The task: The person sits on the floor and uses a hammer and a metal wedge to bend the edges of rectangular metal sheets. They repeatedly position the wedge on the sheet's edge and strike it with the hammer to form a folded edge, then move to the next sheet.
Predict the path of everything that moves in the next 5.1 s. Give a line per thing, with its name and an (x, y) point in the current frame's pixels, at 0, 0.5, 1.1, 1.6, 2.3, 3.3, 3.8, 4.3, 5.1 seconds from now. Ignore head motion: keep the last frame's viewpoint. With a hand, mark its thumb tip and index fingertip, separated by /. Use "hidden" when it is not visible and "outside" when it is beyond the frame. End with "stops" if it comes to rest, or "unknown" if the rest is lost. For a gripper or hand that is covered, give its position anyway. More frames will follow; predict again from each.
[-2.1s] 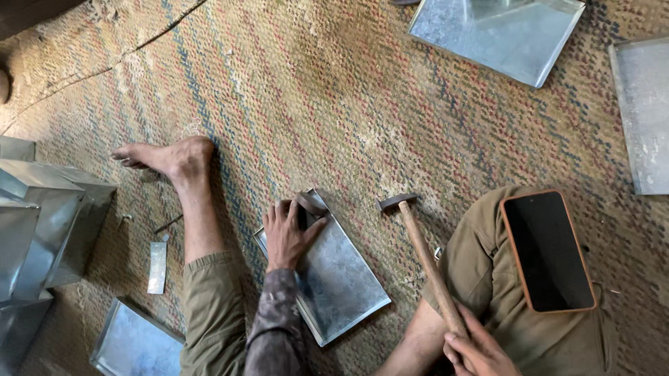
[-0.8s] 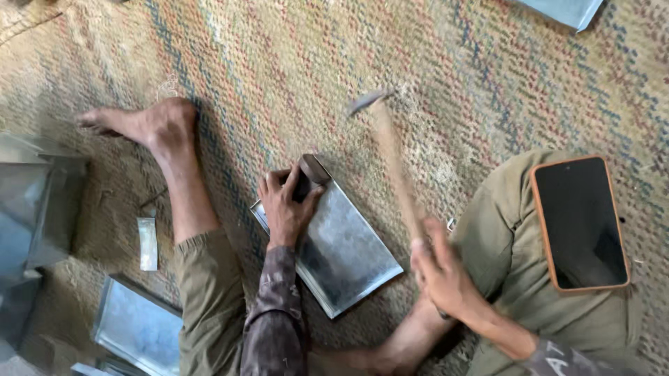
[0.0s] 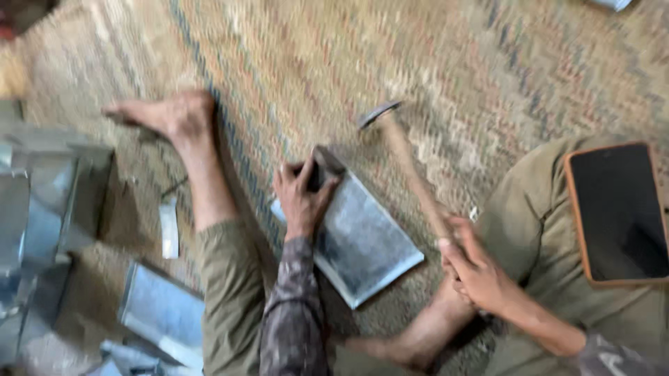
wooden-handled hammer: (422, 193) (442, 188) (419, 231) (424, 248) (438, 244) (446, 270) (425, 234) (450, 232) (468, 202)
dark metal wedge: (321, 172) (332, 185) (331, 192) (342, 209) (345, 208) (353, 221) (332, 189) (362, 213) (353, 191)
left hand: (335, 178)/(309, 153) (349, 195)/(324, 169) (345, 199)/(322, 174) (357, 219)/(336, 192) (361, 214)/(337, 187) (368, 229)/(346, 201) (347, 193)/(322, 171) (403, 262)/(352, 201) (394, 229)/(343, 179)
right hand: (441, 247)/(436, 229) (455, 245)/(455, 220) (447, 273)/(443, 246) (452, 291)/(446, 262) (461, 294)/(454, 271) (478, 333)/(470, 305) (452, 282)/(445, 254) (489, 271)/(482, 250) (486, 257)/(485, 233)

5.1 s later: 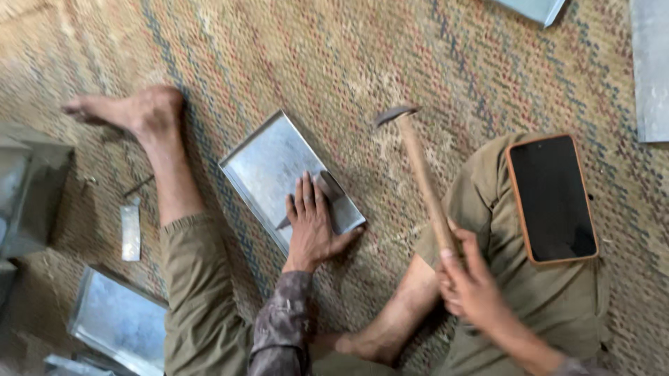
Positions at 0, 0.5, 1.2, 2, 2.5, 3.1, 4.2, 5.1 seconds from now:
wooden-handled hammer: (432, 204) (427, 221) (425, 239) (437, 249) (441, 264) (426, 251) (438, 237) (432, 245)
dark metal wedge: (322, 194) (322, 196) (329, 204) (332, 209) (333, 211) (331, 208) (354, 171) (335, 165)
rectangular sheet-metal tray: (289, 188) (289, 188) (289, 188) (289, 188) (289, 188) (289, 188) (314, 205) (361, 193)
left hand: (362, 231)/(313, 181) (360, 229)/(312, 185) (353, 220)/(322, 190) (344, 222)/(327, 200) (345, 222)/(326, 197) (343, 221)/(323, 192) (258, 229)/(257, 242) (99, 70)/(100, 95)
right hand: (449, 256)/(448, 234) (439, 270)/(438, 245) (443, 287)/(437, 257) (458, 304)/(455, 273) (457, 316)/(455, 283) (448, 299)/(440, 270) (450, 290)/(448, 256) (441, 298)/(437, 260)

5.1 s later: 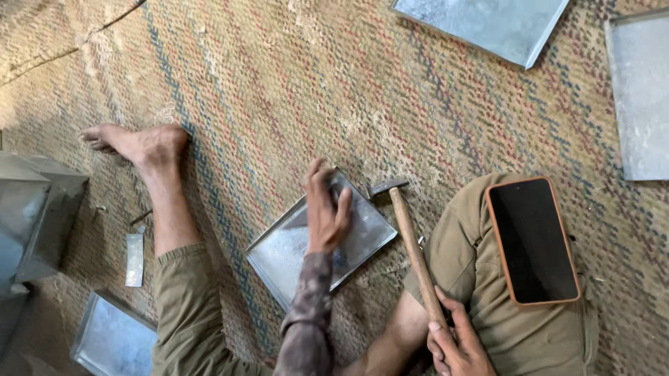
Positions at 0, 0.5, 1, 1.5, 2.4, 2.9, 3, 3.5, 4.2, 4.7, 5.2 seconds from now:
wooden-handled hammer: (423, 274) (423, 248) (419, 228) (414, 252) (416, 272) (424, 270) (436, 261) (423, 285) (439, 273) (403, 263) (436, 255)
dark metal wedge: (333, 192) (330, 195) (325, 196) (319, 205) (320, 225) (320, 226) (320, 226) (322, 223) (331, 231) (318, 204) (325, 217)
left hand: (120, 111)/(120, 131) (336, 206)/(301, 197) (127, 129)/(170, 135) (84, 133)/(129, 142) (119, 117)/(127, 126) (130, 118)/(141, 122) (129, 120)/(141, 122) (122, 124)/(138, 121) (106, 123)/(133, 111) (101, 135)/(128, 116) (101, 128)/(133, 105)
right hand: (431, 328)/(429, 289) (433, 301)/(434, 267) (426, 272)/(417, 239) (431, 289)/(423, 258) (438, 321)/(428, 294) (453, 327)/(441, 298) (463, 324)/(457, 297) (451, 332)/(443, 310) (465, 326)/(455, 293) (427, 310)/(418, 284) (454, 299)/(450, 274)

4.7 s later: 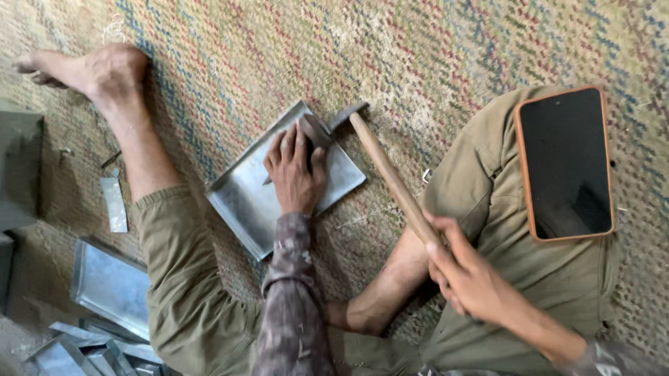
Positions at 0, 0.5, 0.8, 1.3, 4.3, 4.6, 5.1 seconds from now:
wooden-handled hammer: (406, 198) (442, 188) (425, 206) (435, 192) (428, 172) (426, 195) (420, 207)
dark metal wedge: (310, 140) (318, 154) (319, 155) (323, 163) (322, 109) (322, 109) (317, 118)
rectangular sheet-metal tray: (283, 181) (283, 181) (283, 181) (283, 181) (335, 162) (326, 179) (326, 179)
left hand: (30, 54)/(59, 27) (27, 44)/(64, 12) (204, 74)/(190, 53) (355, 191)/(318, 148) (299, 184)/(297, 186) (330, 141)/(318, 134) (332, 129)/(303, 110)
right hand: (431, 246)/(422, 221) (461, 235)/(457, 208) (451, 260)/(445, 237) (457, 251)/(452, 218) (439, 231)/(446, 195) (438, 246)/(445, 214) (436, 269)/(441, 235)

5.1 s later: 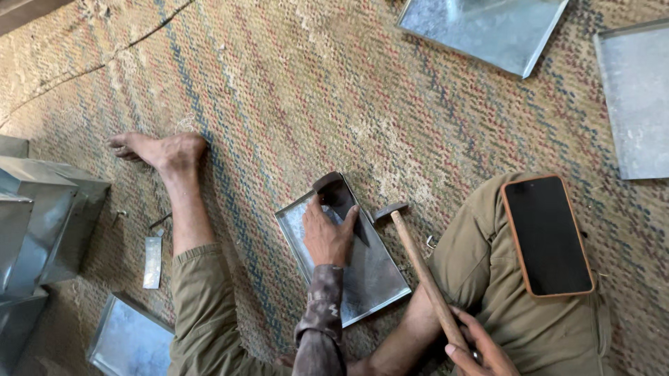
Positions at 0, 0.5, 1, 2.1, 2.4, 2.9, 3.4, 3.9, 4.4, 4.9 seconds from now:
wooden-handled hammer: (429, 284) (424, 293) (432, 249) (428, 217) (395, 233) (400, 240) (409, 247) (424, 249) (420, 249) (445, 287)
dark metal wedge: (337, 201) (322, 208) (333, 196) (327, 197) (323, 199) (321, 199) (323, 196) (346, 230) (374, 263) (363, 246)
left hand: (349, 210)/(325, 194) (332, 220)/(326, 194) (339, 209)/(319, 184) (186, 148)/(152, 154) (180, 150)/(157, 161) (181, 155)/(134, 151) (190, 134)/(185, 149) (353, 239)/(338, 211) (393, 291)/(365, 245) (370, 264)/(358, 235)
right hand: (449, 350)/(452, 313) (446, 363)/(449, 323) (447, 309)/(444, 280) (435, 260)/(432, 242) (423, 267)/(421, 252) (432, 274)/(426, 256) (436, 283)/(430, 267) (448, 283)/(438, 262) (445, 284)/(434, 262) (471, 338)/(461, 311)

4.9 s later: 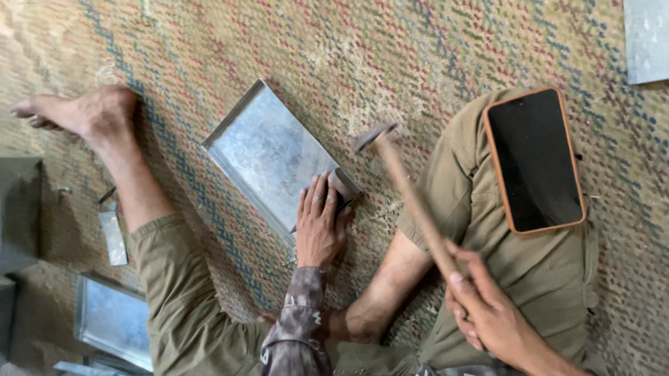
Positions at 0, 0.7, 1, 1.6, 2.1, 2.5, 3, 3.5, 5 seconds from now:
wooden-handled hammer: (426, 225) (445, 249) (435, 267) (410, 224) (422, 199) (409, 183) (378, 142) (345, 137) (354, 165)
dark metal wedge: (336, 192) (337, 191) (335, 193) (336, 191) (353, 252) (348, 257) (340, 263) stops
rectangular sheet-metal tray: (279, 164) (279, 164) (279, 164) (279, 164) (279, 164) (279, 164) (267, 158) (261, 170) (259, 167)
left hand: (347, 209)/(331, 180) (342, 208)/(330, 181) (343, 209)/(330, 182) (362, 191)/(329, 161) (379, 251)/(344, 221) (357, 252)/(331, 211) (257, 181)/(242, 182) (257, 190)/(238, 183) (258, 188)/(235, 176)
right hand: (454, 274)/(443, 246) (471, 312)/(462, 286) (471, 323)/(459, 294) (426, 283)/(426, 242) (445, 251)/(439, 219) (437, 249)/(441, 205) (409, 203)/(409, 162) (374, 179)/(367, 145) (391, 211)/(383, 181)

